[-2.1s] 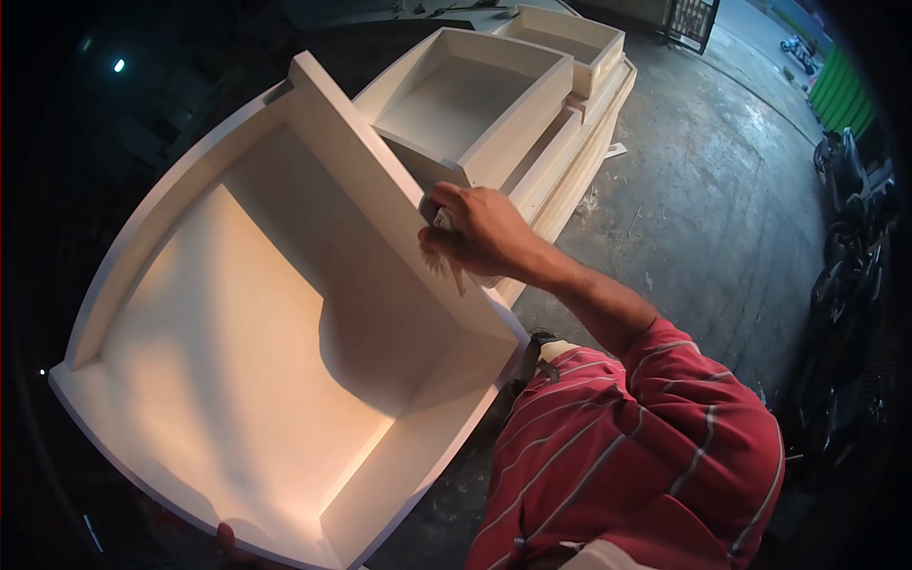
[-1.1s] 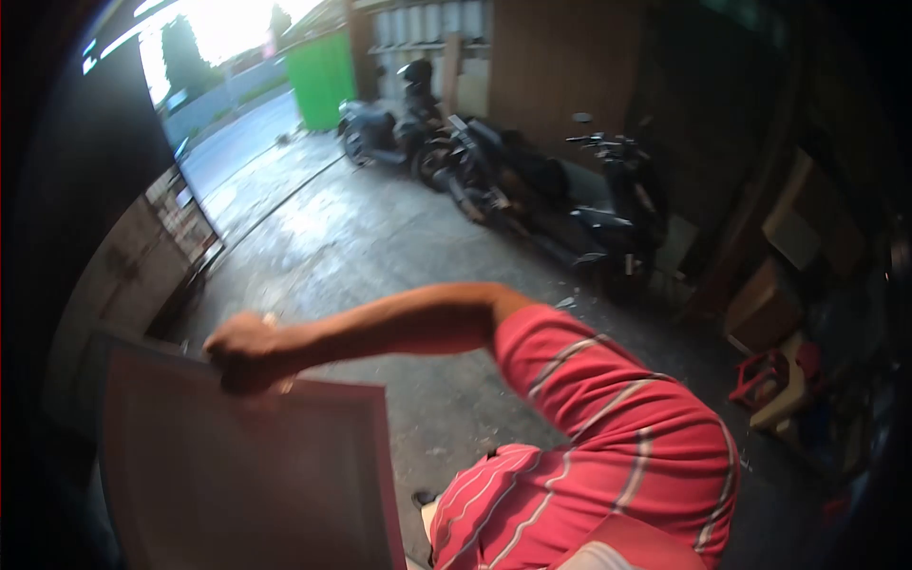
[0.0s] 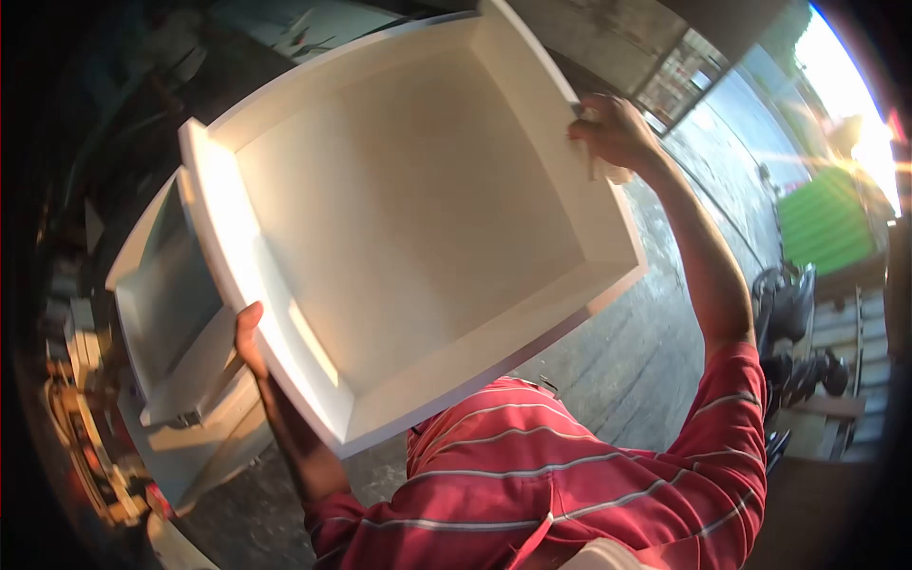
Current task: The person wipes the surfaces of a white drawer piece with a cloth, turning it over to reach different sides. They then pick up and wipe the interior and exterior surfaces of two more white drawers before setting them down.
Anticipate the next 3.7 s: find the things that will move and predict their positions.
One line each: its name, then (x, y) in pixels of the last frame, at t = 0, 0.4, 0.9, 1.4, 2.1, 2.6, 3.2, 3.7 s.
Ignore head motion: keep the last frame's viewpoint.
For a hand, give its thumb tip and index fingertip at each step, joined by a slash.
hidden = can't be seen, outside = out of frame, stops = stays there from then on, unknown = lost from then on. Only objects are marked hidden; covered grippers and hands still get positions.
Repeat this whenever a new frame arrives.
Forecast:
white wooden drawer: (406, 228) (366, 181) (331, 178) (313, 178) (316, 149) stops
white wiping cloth: (613, 170) (517, 95) (424, 84) (394, 91) (410, 73) (536, 398) hidden hidden
left hand: (251, 300)/(274, 269) (261, 226)/(282, 225) (218, 222)/(228, 222) (207, 227)/(209, 212) (183, 207)/(161, 208) (473, 272)/(491, 251) (507, 463)/(516, 462) (545, 511)/(546, 505)
right hand: (574, 127)/(580, 112) (477, 75)/(482, 63) (393, 69)/(404, 74) (372, 75)/(379, 76) (389, 47)/(399, 63) (551, 386)/(549, 396) (351, 546)/(345, 542) (388, 556)/(393, 548)

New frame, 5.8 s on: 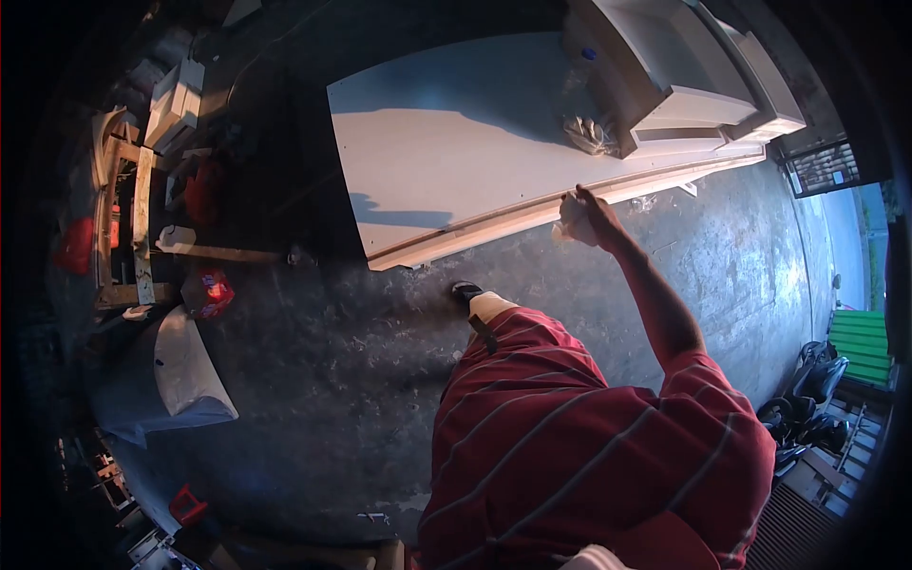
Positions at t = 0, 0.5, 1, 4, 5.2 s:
white wiping cloth: (573, 219) (528, 142) (686, 34) hidden hidden
right hand: (580, 182)/(566, 196) (543, 121)/(530, 119) (703, 8)/(719, 8) unknown

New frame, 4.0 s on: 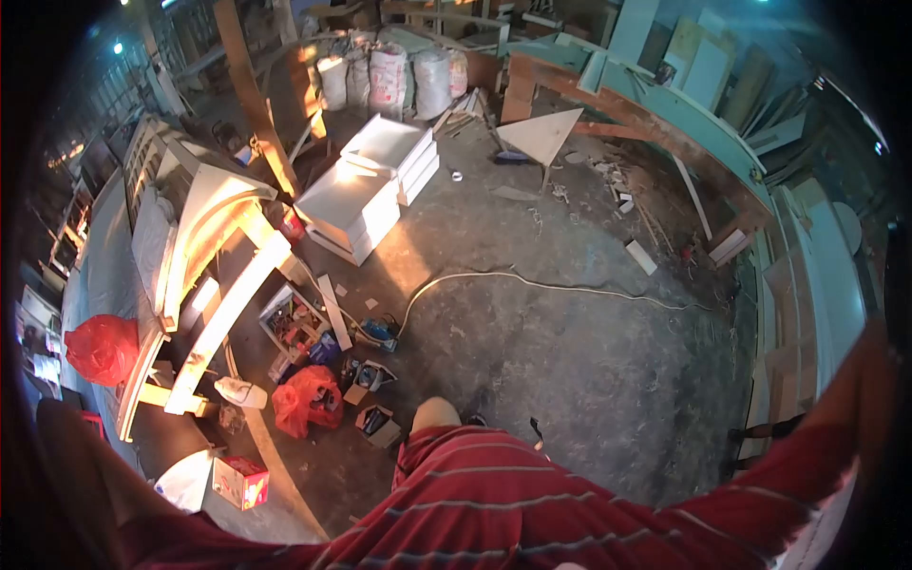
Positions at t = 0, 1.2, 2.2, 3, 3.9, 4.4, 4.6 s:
white wooden drawer: (388, 144) (388, 144) (384, 147) (394, 119) (440, 182) (477, 353) (457, 442)

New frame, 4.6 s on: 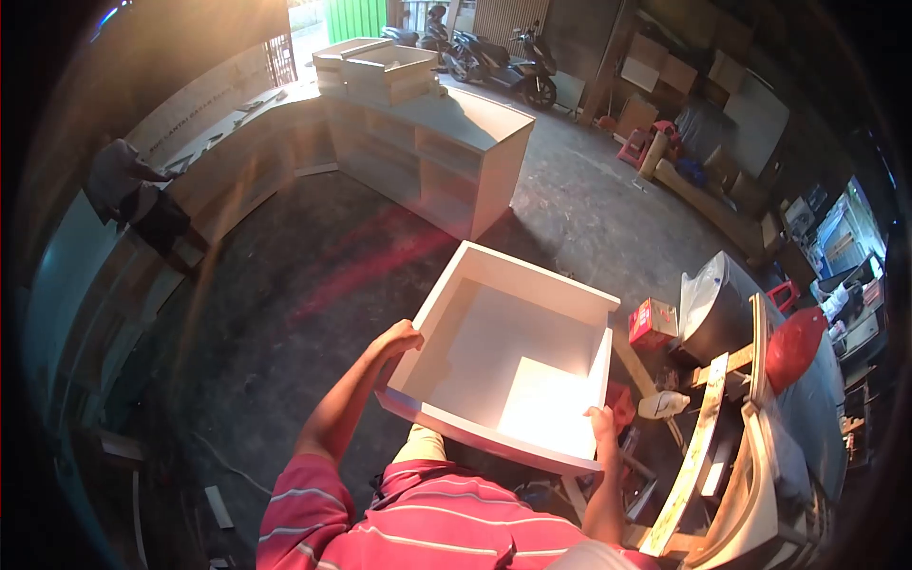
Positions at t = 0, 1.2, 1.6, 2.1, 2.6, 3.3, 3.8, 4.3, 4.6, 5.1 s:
white wooden drawer: (506, 356) (606, 145) (603, 113) (593, 86) (576, 69) (565, 47) (561, 51) (571, 65) (570, 72) (532, 67)
left hand: (419, 342)/(413, 341) (568, 126)/(563, 129) (574, 95)/(571, 98) (567, 80)/(563, 83) (562, 58)/(558, 59) (546, 48)/(541, 46) (541, 65)/(535, 60) (585, 67)/(569, 59) (600, 66)/(586, 55) (563, 55)/(550, 45)
right hand: (589, 404)/(584, 405) (647, 186)/(646, 189) (641, 144)/(643, 147) (621, 117)/(620, 121) (573, 117)/(569, 121) (556, 93)/(555, 97) (542, 83)/(538, 83) (549, 68)/(547, 70) (550, 58)/(547, 61) (506, 51)/(501, 54)

